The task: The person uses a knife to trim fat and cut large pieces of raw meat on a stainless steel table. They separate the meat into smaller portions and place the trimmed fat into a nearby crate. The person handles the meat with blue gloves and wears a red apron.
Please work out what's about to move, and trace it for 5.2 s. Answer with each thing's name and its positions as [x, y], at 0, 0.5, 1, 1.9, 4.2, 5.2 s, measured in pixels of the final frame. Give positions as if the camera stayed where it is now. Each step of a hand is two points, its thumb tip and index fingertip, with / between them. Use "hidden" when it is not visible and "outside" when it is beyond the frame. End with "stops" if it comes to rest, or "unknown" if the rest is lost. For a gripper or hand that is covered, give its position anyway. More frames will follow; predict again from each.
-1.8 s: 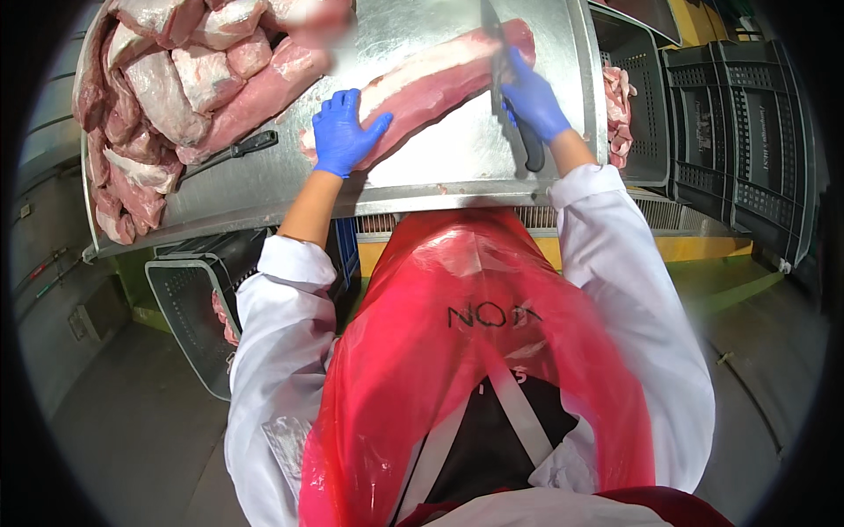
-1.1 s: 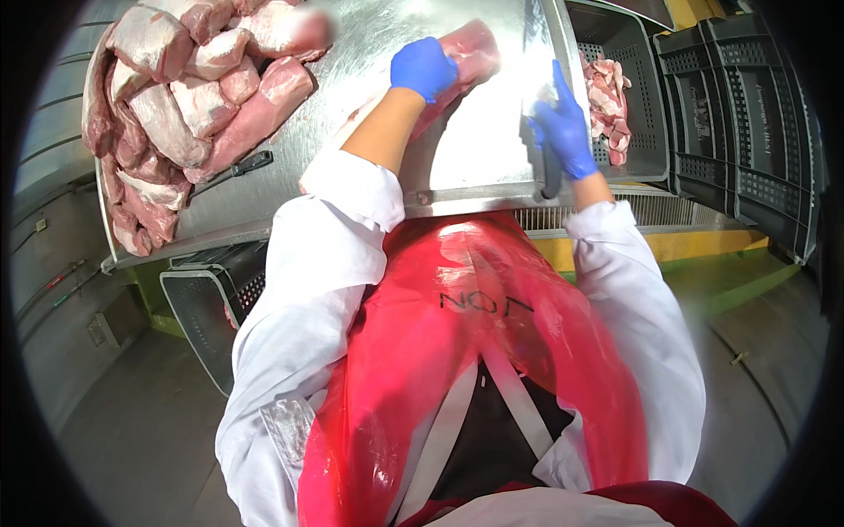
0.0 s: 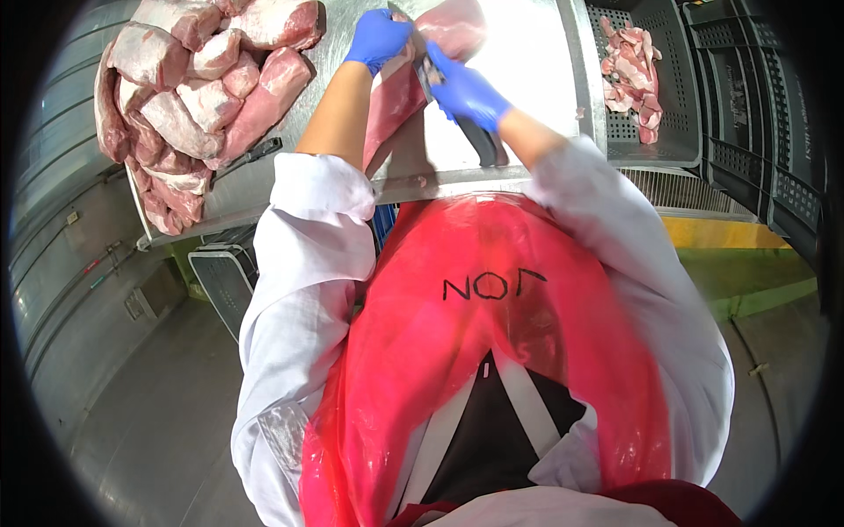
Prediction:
large black-handled knife: [433, 79] [421, 80] [409, 129] [391, 75] [305, 196] [464, 116]
long pork loin with a white fat stripe: [402, 90] [389, 90] [375, 108] [388, 96] [361, 112] [376, 114]
thin strip of white fat: hidden hidden [362, 77] [346, 92] hidden hidden
left hand: [403, 24]/[400, 30] [397, 17]/[397, 17] [347, 23]/[351, 23] [337, 99]/[339, 79] unknown
right hand: [435, 85]/[432, 43] [416, 80]/[412, 48] [410, 131]/[400, 91] [387, 79]/[379, 45] [322, 201]/[290, 180] [461, 117]/[462, 72]

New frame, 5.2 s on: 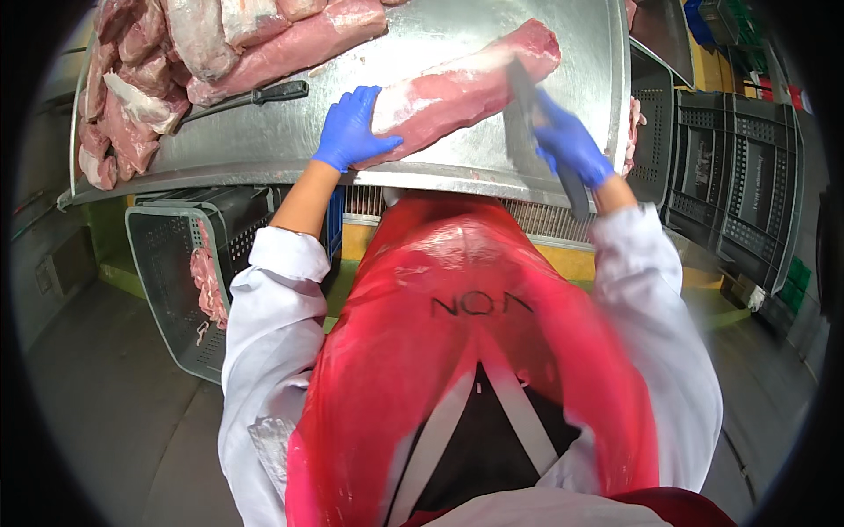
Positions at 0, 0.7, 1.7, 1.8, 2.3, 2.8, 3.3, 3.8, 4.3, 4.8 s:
large black-handled knife: [533, 125] [538, 75] [531, 72] [535, 73] [511, 87] [508, 132] [599, 129] [485, 84] [466, 139] [415, 131]
long pinkish strip of fat: hidden hidden hidden hidden hidden hidden hidden [453, 42] [450, 62] [407, 95]
left hand: [395, 138]/[379, 91] [487, 49]/[470, 42] [479, 50]/[463, 44] [472, 47]/[462, 43] [353, 118]/[338, 109] [368, 115]/[356, 106] [487, 75]/[471, 46] [465, 58]/[456, 54] [474, 19]/[457, 17] outside
right hand: [537, 126]/[538, 89] [539, 85]/[552, 51] [534, 79]/[541, 48] [535, 74]/[542, 43] [520, 96]/[507, 69] [507, 145]/[506, 106] [594, 147]/[604, 109] [496, 97]/[495, 61] [463, 137]/[454, 96] [422, 148]/[416, 105]

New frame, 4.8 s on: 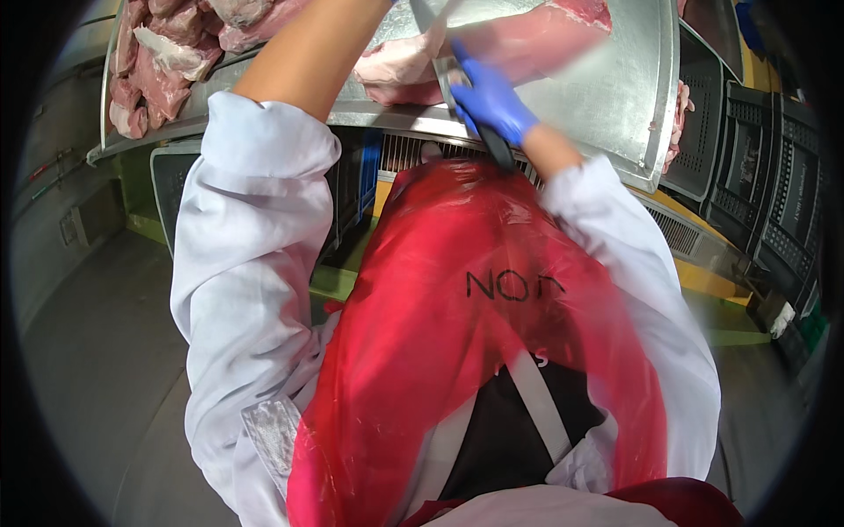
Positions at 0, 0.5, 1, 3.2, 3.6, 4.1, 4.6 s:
large black-handled knife: [452, 76] [408, 112] [461, 50] [441, 87] [426, 101] [401, 113] [431, 113]
long pork loin with a white fat stripe: [488, 47] [449, 66] [479, 44] [477, 44] [453, 42] [439, 47] [422, 47]
long pinkish strip of fat: [439, 26] [316, 74] [721, 94] hidden hidden hidden hidden
left hand: outside outside outside [426, 36]/[418, 39] [406, 37]/[397, 31] [372, 34]/[367, 35] [295, 57]/[295, 59]
right hand: [458, 93]/[455, 51] [408, 127]/[399, 79] [450, 76]/[456, 25] [444, 106]/[451, 60] [422, 97]/[427, 58] [394, 108]/[396, 70] [444, 136]/[441, 86]

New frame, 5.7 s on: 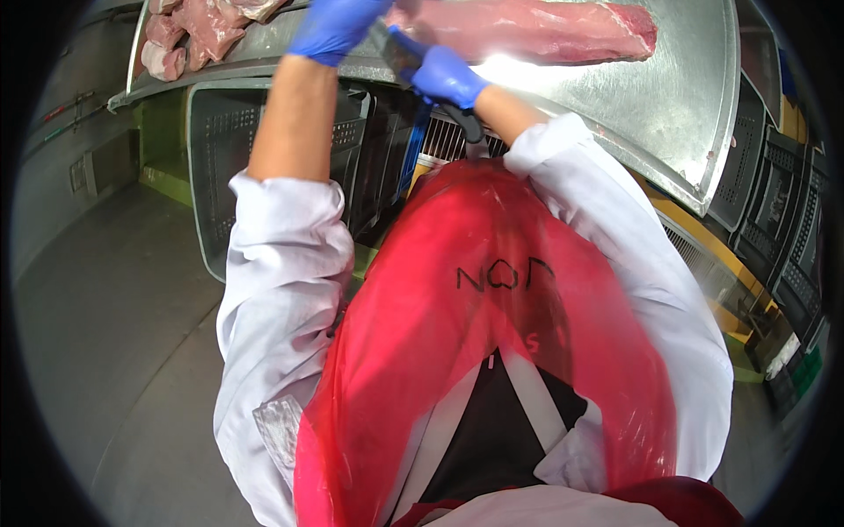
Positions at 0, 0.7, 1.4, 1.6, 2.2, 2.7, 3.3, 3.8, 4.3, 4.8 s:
large black-handled knife: [406, 63] [594, 10] [571, 59] [578, 105] [702, 166] [700, 158] [698, 131] [706, 192] [723, 152] [717, 142]
long pork loin with a white fat stripe: [517, 32] [538, 22] [557, 23] [485, 20] [646, 29] [736, 20] hidden hidden hidden hidden
long fat-covered pork loin: hidden hidden hidden hidden hidden hidden hidden outside [670, 52] [657, 21]
left hand: outside [460, 27]/outside [523, 43]/[505, 8] [493, 17]/outside [633, 38]/outside [723, 6]/outside unknown
right hand: [406, 86]/[399, 46] [592, 24]/[603, 11] [582, 80]/[574, 35] [599, 139]/[591, 90] [693, 187]/[714, 157] [692, 189]/[708, 163] [689, 160]/[708, 133] [694, 209]/[713, 190] [712, 169]/[733, 157] [708, 155]/[725, 142]

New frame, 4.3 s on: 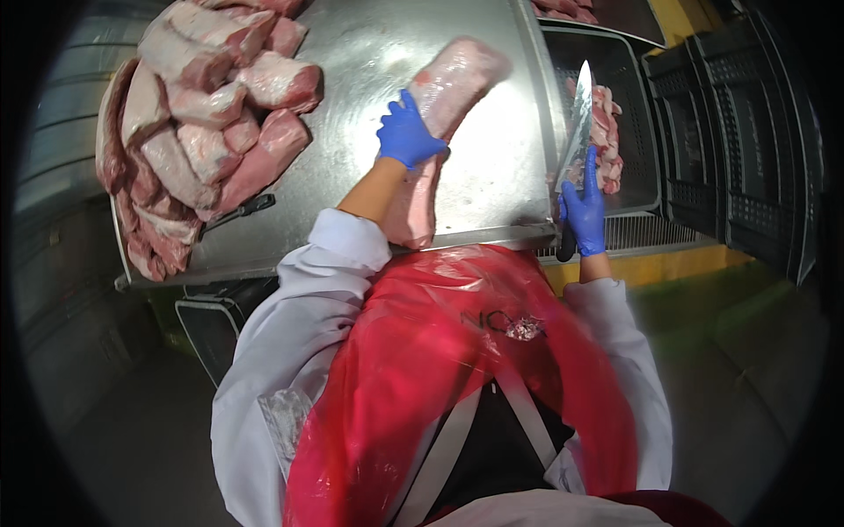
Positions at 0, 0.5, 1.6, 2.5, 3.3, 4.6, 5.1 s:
large black-handled knife: [574, 158] [557, 157] [424, 38] [441, 197] [565, 215] [424, 196] [382, 249]
long fat-covered pork loin: [429, 132] [400, 112] [399, 101] [404, 139] [396, 140] [331, 191] [318, 235]
long ribbed strip of meat: hidden hidden hidden hidden hidden [327, 186] [207, 288]
left hand: [444, 148]/[403, 90] [407, 50]/[393, 40] [408, 52]/[381, 16] [407, 108]/[397, 79] [369, 104]/[356, 89] [272, 120]/[274, 87] [123, 321]/[111, 305]
right hand: [566, 188]/[590, 153] [550, 181]/[571, 146] [417, 49]/[420, 22] [450, 223]/[453, 181] [562, 238]/[576, 193] [434, 204]/[402, 176] [411, 254]/[375, 232]

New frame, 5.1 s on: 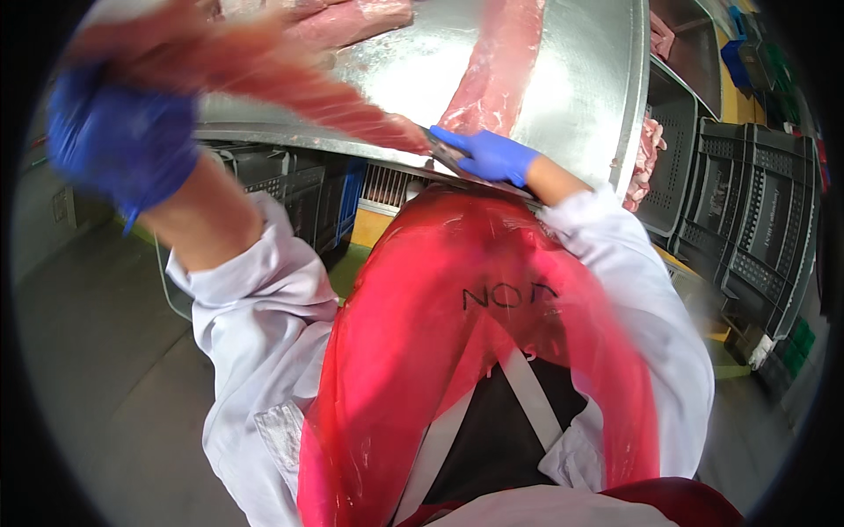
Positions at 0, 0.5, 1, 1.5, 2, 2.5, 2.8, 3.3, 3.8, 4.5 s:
large black-handled knife: [444, 154] [574, 129] [501, 198] [480, 123] [444, 145] [577, 157] [591, 153] [598, 126] [543, 114] [488, 108]
long fat-covered pork loin: [501, 59] [501, 59] [501, 59] [493, 82] [493, 70] [493, 70] [508, 63] [484, 82] [542, 106] [525, 73]
long ribbed strip of meat: [270, 72] [194, 259] hidden hidden hidden hidden hidden hidden hidden hidden
small meat scrap: hidden hidden [448, 137] [443, 124] [422, 140] [167, 244] hidden hidden hidden hidden
left hand: [120, 61]/[119, 37] [149, 297]/[140, 288] [303, 113]/[286, 103] [442, 127]/[433, 132] [415, 137]/[416, 145] [174, 227]/[169, 231] [465, 142]/[450, 136] outside [453, 75]/[438, 65] [464, 97]/[457, 99]
right hand: [474, 170]/[444, 133] [563, 142]/[572, 98] [516, 222]/[509, 177] [489, 150]/[497, 109] [464, 172]/[451, 133] [567, 170]/[580, 127] [581, 163]/[598, 128] [586, 146]/[610, 117] [536, 126]/[559, 99] [494, 125]/[495, 85]

